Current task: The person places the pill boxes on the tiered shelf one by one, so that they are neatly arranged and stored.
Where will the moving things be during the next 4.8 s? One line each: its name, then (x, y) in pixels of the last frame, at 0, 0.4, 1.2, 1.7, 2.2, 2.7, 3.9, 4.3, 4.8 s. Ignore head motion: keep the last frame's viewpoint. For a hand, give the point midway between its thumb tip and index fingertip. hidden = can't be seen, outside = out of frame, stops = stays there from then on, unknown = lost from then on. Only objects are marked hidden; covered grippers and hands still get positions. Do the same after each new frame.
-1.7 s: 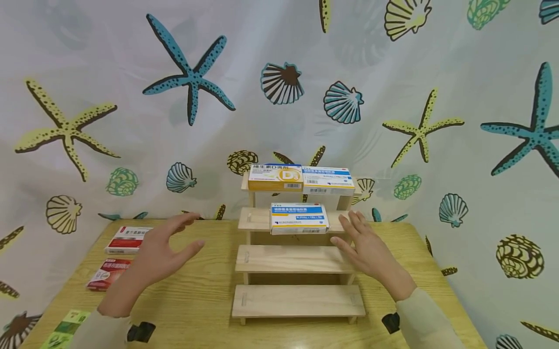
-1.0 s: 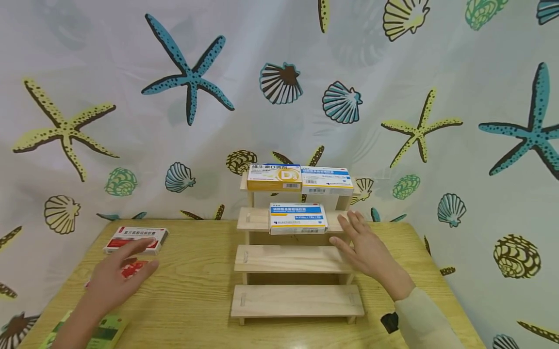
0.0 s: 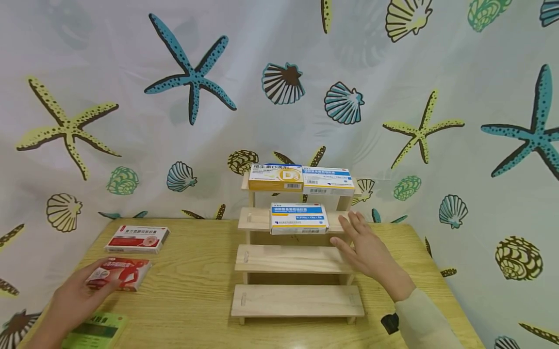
red pill box: (119, 273) (120, 273) (126, 277) (131, 275) (133, 277) (147, 266) (217, 268) (247, 270) (273, 271)
left hand: (118, 257) (120, 257) (123, 260) (126, 265) (127, 270) (138, 260) (201, 259) (228, 260) (251, 260)

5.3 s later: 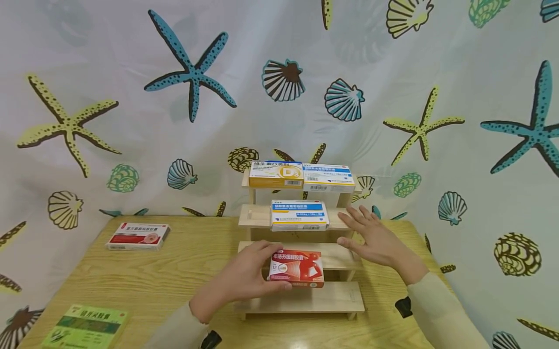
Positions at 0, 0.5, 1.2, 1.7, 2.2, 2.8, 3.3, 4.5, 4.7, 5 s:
red pill box: (296, 268) (311, 262) (331, 259) stops
left hand: (272, 256) (285, 252) (303, 249) (305, 246) (305, 246) (285, 248) (264, 245) (173, 259) (155, 264) (126, 275)

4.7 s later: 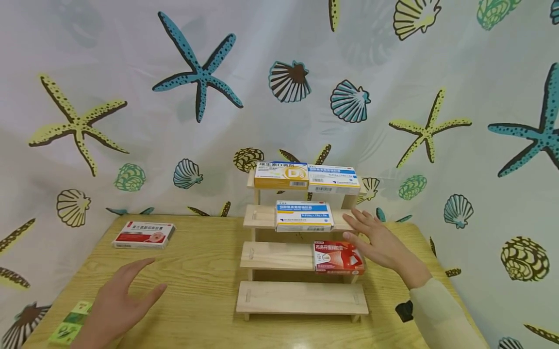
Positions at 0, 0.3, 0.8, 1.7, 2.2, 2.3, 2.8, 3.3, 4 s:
green pill box: (78, 323) (78, 323) (78, 323) (103, 327) (110, 322) (111, 321) (118, 317) (140, 296) (187, 283)
left hand: (161, 262) (132, 272) (106, 290) (96, 307) unknown

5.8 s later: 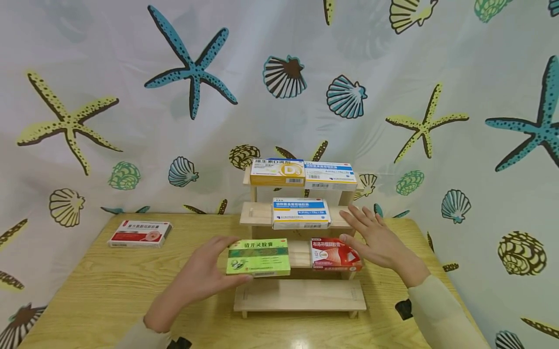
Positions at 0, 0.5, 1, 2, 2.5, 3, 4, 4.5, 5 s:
green pill box: (259, 258) (269, 257) (277, 255) stops
left hand: (237, 249) (246, 248) (253, 246) (255, 245) (255, 246) (255, 246) (255, 247) (244, 244) (212, 233)

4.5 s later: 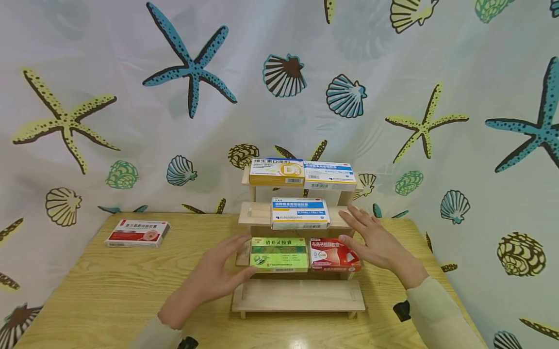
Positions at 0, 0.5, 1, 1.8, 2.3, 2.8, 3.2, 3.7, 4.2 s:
left hand: (243, 244) (210, 233) (184, 227) (153, 228) (141, 233) (134, 239) stops

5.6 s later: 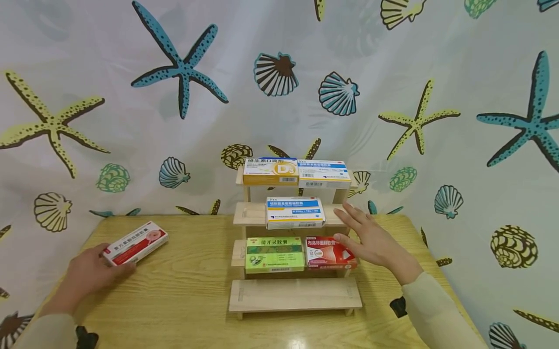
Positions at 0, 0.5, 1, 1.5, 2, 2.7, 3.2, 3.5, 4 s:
white and red pill box: (135, 244) (143, 248) (161, 260) (174, 278) (196, 294) (226, 302) (242, 302) (254, 302) (275, 298)
left hand: (123, 247) (127, 250) (144, 261) (154, 274) (173, 285) (203, 291) (217, 292) (228, 290) (246, 288)

